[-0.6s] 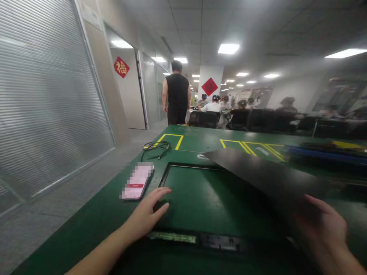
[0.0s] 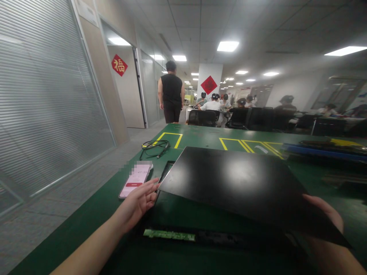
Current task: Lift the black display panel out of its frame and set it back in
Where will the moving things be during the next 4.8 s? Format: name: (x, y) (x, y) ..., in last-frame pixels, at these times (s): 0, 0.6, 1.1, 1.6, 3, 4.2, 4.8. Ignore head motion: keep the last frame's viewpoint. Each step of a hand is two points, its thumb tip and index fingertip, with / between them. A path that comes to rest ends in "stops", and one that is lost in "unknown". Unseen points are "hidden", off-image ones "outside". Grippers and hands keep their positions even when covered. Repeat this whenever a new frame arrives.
black display panel: (238, 189) (223, 190) (212, 191) (202, 187) (207, 188) (208, 192) (209, 192)
left hand: (156, 185)/(158, 179) (155, 185)/(157, 181) (152, 186)/(154, 174) (153, 184)/(155, 174) (160, 189)/(160, 176) (164, 190)/(162, 179) (165, 193)/(162, 182)
right hand: (298, 196)/(303, 199) (288, 198)/(296, 197) unknown

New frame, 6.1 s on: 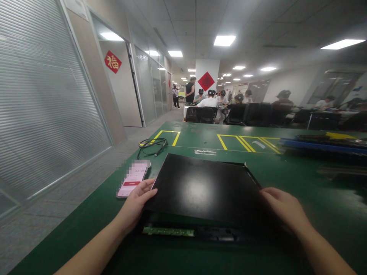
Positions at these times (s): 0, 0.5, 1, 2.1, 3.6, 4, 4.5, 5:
left hand: (163, 190)/(158, 180) (161, 190)/(158, 180) (162, 191)/(158, 182) (157, 197)/(158, 192) (161, 206)/(163, 194) (159, 221)/(168, 202) (154, 224)/(168, 208) (156, 223)/(171, 216)

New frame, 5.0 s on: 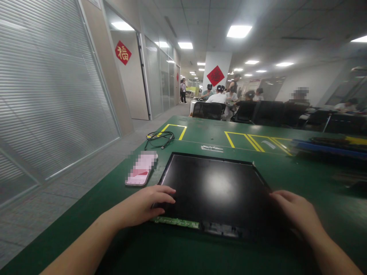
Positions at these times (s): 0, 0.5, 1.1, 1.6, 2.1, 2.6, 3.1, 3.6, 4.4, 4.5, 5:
left hand: (162, 211)/(176, 207) (160, 210)/(175, 206) (160, 194)/(166, 190) (151, 195)/(166, 188) (151, 196)/(161, 197) (151, 196)/(160, 197) (155, 191)/(166, 182) (157, 186)/(167, 183) (165, 182)/(163, 175) (164, 182)/(162, 175) (163, 181)/(163, 172)

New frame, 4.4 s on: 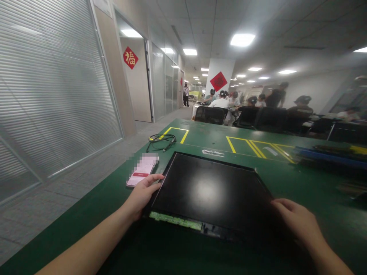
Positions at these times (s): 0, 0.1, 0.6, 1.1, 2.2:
left hand: (166, 185)/(164, 178) (165, 185)/(163, 177) (164, 184)/(164, 174) (166, 187)/(170, 179) (167, 187)/(171, 168)

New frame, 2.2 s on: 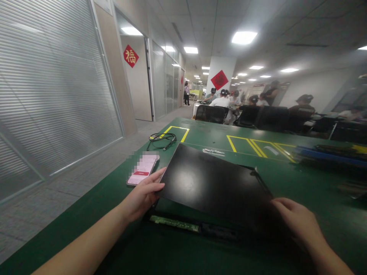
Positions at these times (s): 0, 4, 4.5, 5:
black display panel: (215, 186) hidden (307, 197) (303, 192)
left hand: (167, 186)/(171, 167) (174, 240)/(187, 205) stops

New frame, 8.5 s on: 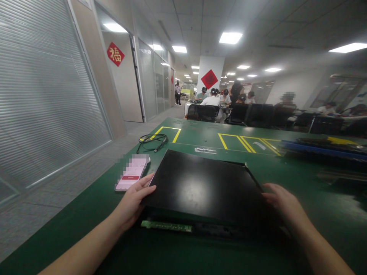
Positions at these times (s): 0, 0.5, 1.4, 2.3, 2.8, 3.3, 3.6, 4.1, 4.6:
left hand: (161, 188)/(159, 171) (163, 189)/(161, 172) (164, 191)/(164, 176) (164, 191)/(162, 174) (164, 190)/(163, 175) (164, 191)/(164, 175) (163, 190)/(163, 176) (163, 193)/(162, 185) (163, 192)/(163, 185)
right hand: (269, 187)/(263, 187) (266, 187)/(261, 189) (261, 189)/(258, 193) (261, 190)/(258, 194) (260, 190)/(258, 195) (263, 192)/(260, 195) stops

